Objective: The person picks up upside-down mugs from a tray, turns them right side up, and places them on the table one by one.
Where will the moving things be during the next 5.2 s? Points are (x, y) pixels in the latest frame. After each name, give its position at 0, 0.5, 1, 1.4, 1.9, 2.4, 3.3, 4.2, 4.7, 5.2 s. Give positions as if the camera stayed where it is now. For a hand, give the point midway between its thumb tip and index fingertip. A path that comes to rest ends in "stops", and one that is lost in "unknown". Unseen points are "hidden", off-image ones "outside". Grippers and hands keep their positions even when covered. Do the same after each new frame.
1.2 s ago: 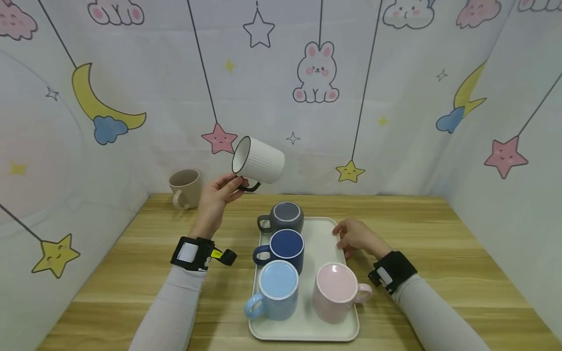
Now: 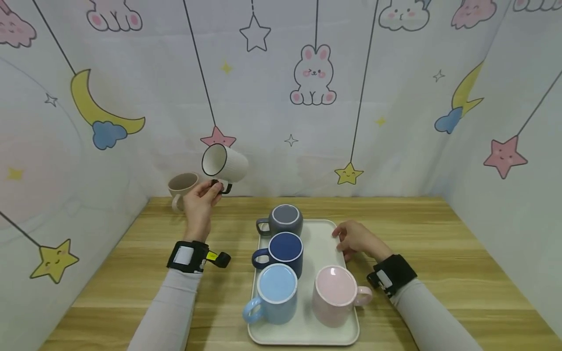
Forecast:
white ribbed mug with black handle: (225, 165) (220, 179) (222, 186) (225, 189) stops
left hand: (215, 182) (215, 191) (217, 197) (218, 199) (220, 202) (220, 200) (220, 200) (223, 190) (247, 214) (255, 230)
right hand: (329, 242) (329, 241) (329, 241) (329, 241) (329, 241) (329, 241) (329, 242) (329, 241) (332, 230) (330, 228)

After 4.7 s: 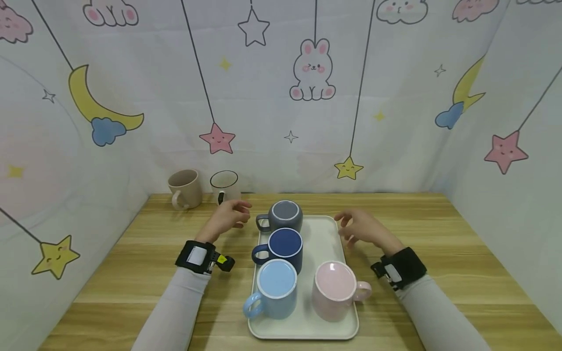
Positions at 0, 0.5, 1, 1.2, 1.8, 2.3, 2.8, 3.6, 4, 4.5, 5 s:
pink mug: (335, 291) (335, 291) (335, 291) (335, 291) (334, 289) (333, 289) (332, 280) (330, 257) (330, 239) (332, 220) (327, 198)
left hand: (246, 210) (255, 226) (257, 229) stops
right hand: (331, 226) (330, 223) (336, 235) (338, 251) (346, 288) (343, 288) (346, 273) (348, 252) (346, 240) (344, 223) (337, 206)

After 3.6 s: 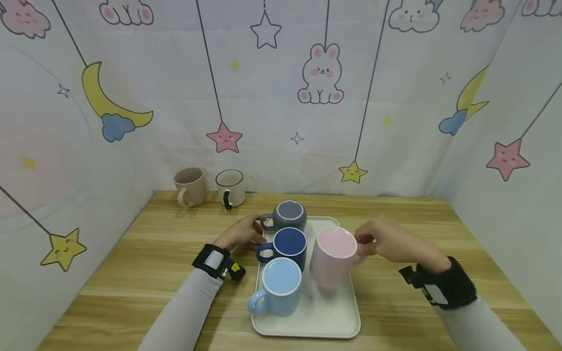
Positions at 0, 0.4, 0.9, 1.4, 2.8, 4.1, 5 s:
pink mug: (334, 257) (333, 240) (336, 221) (332, 199) (314, 183) (296, 179) (303, 183)
left hand: (262, 231) (262, 231) (262, 231) (262, 231) (259, 223) (285, 198) (280, 194)
right hand: (353, 252) (352, 240) (349, 223) (343, 207) (318, 198) (299, 197) (311, 208)

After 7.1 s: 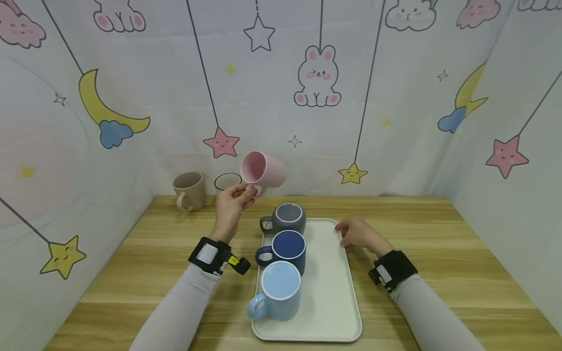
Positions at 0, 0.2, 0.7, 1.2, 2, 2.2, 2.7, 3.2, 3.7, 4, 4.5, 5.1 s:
pink mug: (263, 171) (264, 172) (264, 180) (267, 186) (272, 189) (263, 185) stops
left hand: (249, 187) (248, 189) (252, 196) (256, 202) (257, 200) (252, 197) (258, 208) (268, 219) (268, 219) (270, 219) (269, 220) (267, 213)

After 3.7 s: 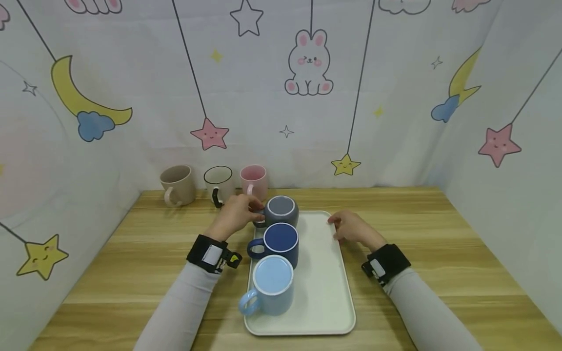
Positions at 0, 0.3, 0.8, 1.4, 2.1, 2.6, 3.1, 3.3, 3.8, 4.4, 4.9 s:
gray rounded mug: (281, 212) (283, 211) (282, 211) (282, 207) (280, 184) (281, 177) (287, 171) (289, 166) (296, 166) (297, 166) (289, 169)
left hand: (260, 213) (262, 213) (261, 214) (259, 207) (255, 189) (256, 187) (261, 182) (264, 179) (271, 179) (279, 186) (278, 192)
right hand: (326, 228) (326, 228) (326, 229) (326, 229) (325, 229) (323, 212) (306, 204) (302, 199) (289, 195) (293, 189) (293, 190)

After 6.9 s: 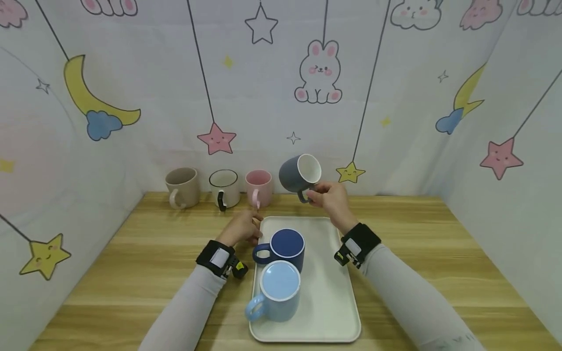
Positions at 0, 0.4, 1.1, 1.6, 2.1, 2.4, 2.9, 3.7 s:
gray rounded mug: (300, 174) (299, 178) (300, 188) stops
right hand: (303, 192) (298, 194) (297, 199) (294, 200) (293, 199) (292, 198) (298, 199) (320, 216)

